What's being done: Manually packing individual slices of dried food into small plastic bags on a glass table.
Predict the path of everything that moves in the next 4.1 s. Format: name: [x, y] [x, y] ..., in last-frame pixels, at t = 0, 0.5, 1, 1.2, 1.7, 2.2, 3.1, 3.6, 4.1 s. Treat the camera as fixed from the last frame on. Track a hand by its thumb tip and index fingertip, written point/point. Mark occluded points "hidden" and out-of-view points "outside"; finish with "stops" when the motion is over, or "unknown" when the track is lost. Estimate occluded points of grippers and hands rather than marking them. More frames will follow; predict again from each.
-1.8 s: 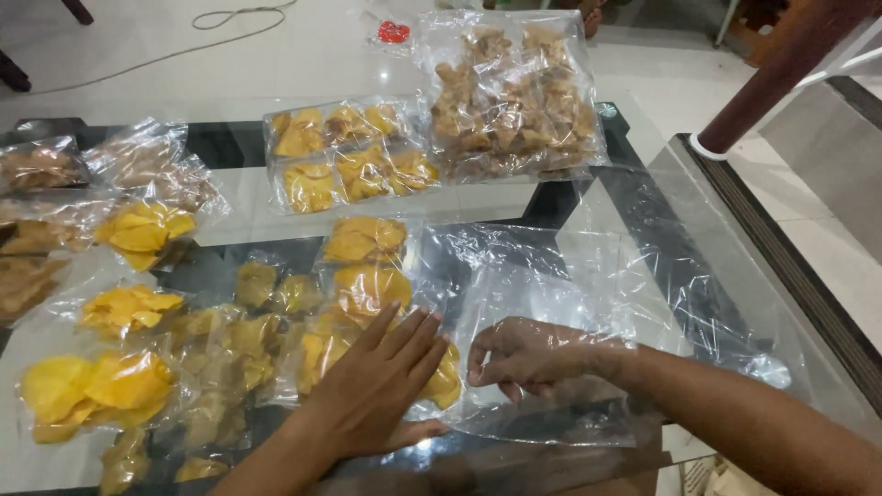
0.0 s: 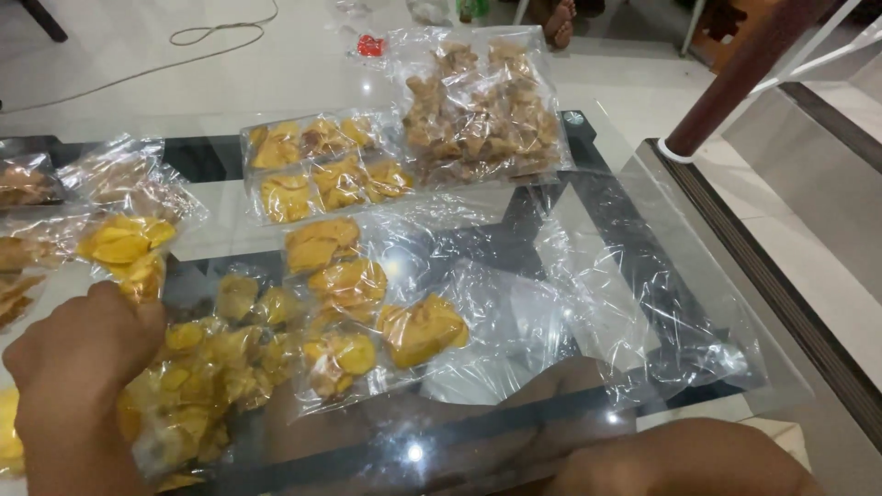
small clear bag of yellow chips: [141, 277] [206, 222] [390, 262] [373, 262] [381, 270] [378, 294] [415, 358] [422, 370] [420, 367]
left hand: [150, 309]/[109, 326] [145, 258]/[186, 268] [349, 297]/[359, 261] [345, 304]/[352, 278] [386, 324]/[373, 273] [374, 319]/[378, 285] [396, 319]/[405, 304] [398, 330]/[411, 307] [382, 322]/[406, 306]

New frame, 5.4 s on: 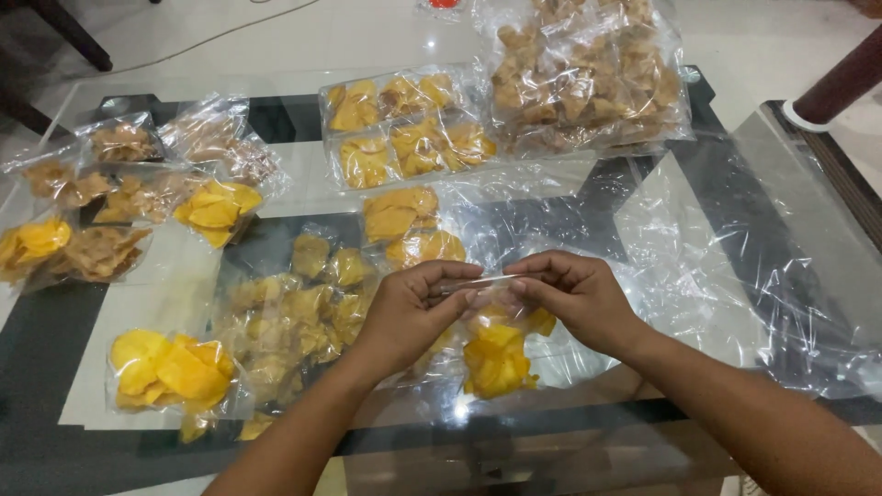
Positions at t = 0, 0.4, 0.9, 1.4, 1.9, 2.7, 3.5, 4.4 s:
small clear bag of yellow chips: [496, 350] [496, 338] [491, 333] [489, 328] [484, 328] [483, 312] [446, 280] [467, 257]
left hand: [471, 293]/[478, 268] [464, 285]/[478, 260] [447, 291]/[470, 270] [457, 280]/[468, 254] [469, 290]/[471, 265] [487, 315]/[484, 277] [448, 277]/[446, 243] [523, 351]/[515, 295]
right hand: [520, 288]/[509, 271] [524, 277]/[514, 262] [529, 280]/[514, 267] [533, 278]/[513, 269] [534, 286]/[513, 273] [533, 283]/[524, 265] [522, 325]/[509, 296] [519, 304]/[503, 277]

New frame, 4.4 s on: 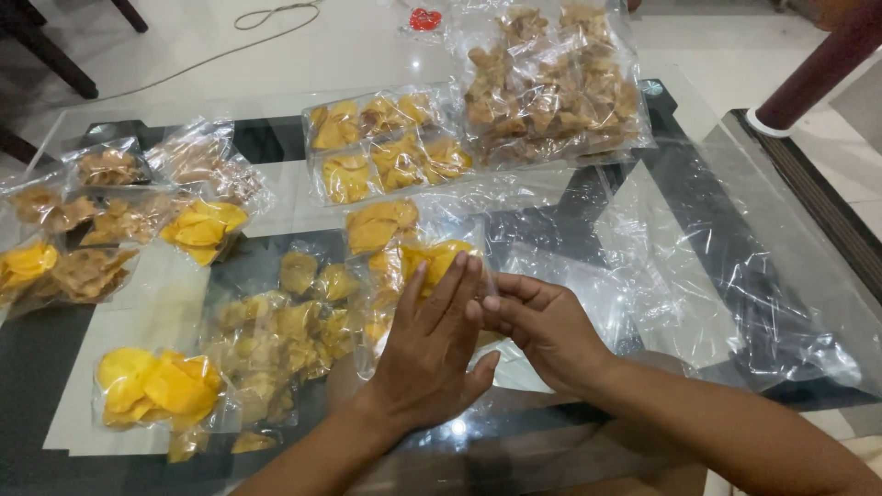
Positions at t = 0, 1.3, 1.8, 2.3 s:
small clear bag of yellow chips: [441, 265] [630, 233] [588, 280] [536, 257]
left hand: [499, 352]/[482, 296] [434, 298]/[387, 233] [431, 302]/[388, 233] [434, 301]/[399, 241]
right hand: [494, 307]/[478, 283] [696, 237]/[687, 223] [649, 264]/[623, 250] [594, 266]/[579, 260]

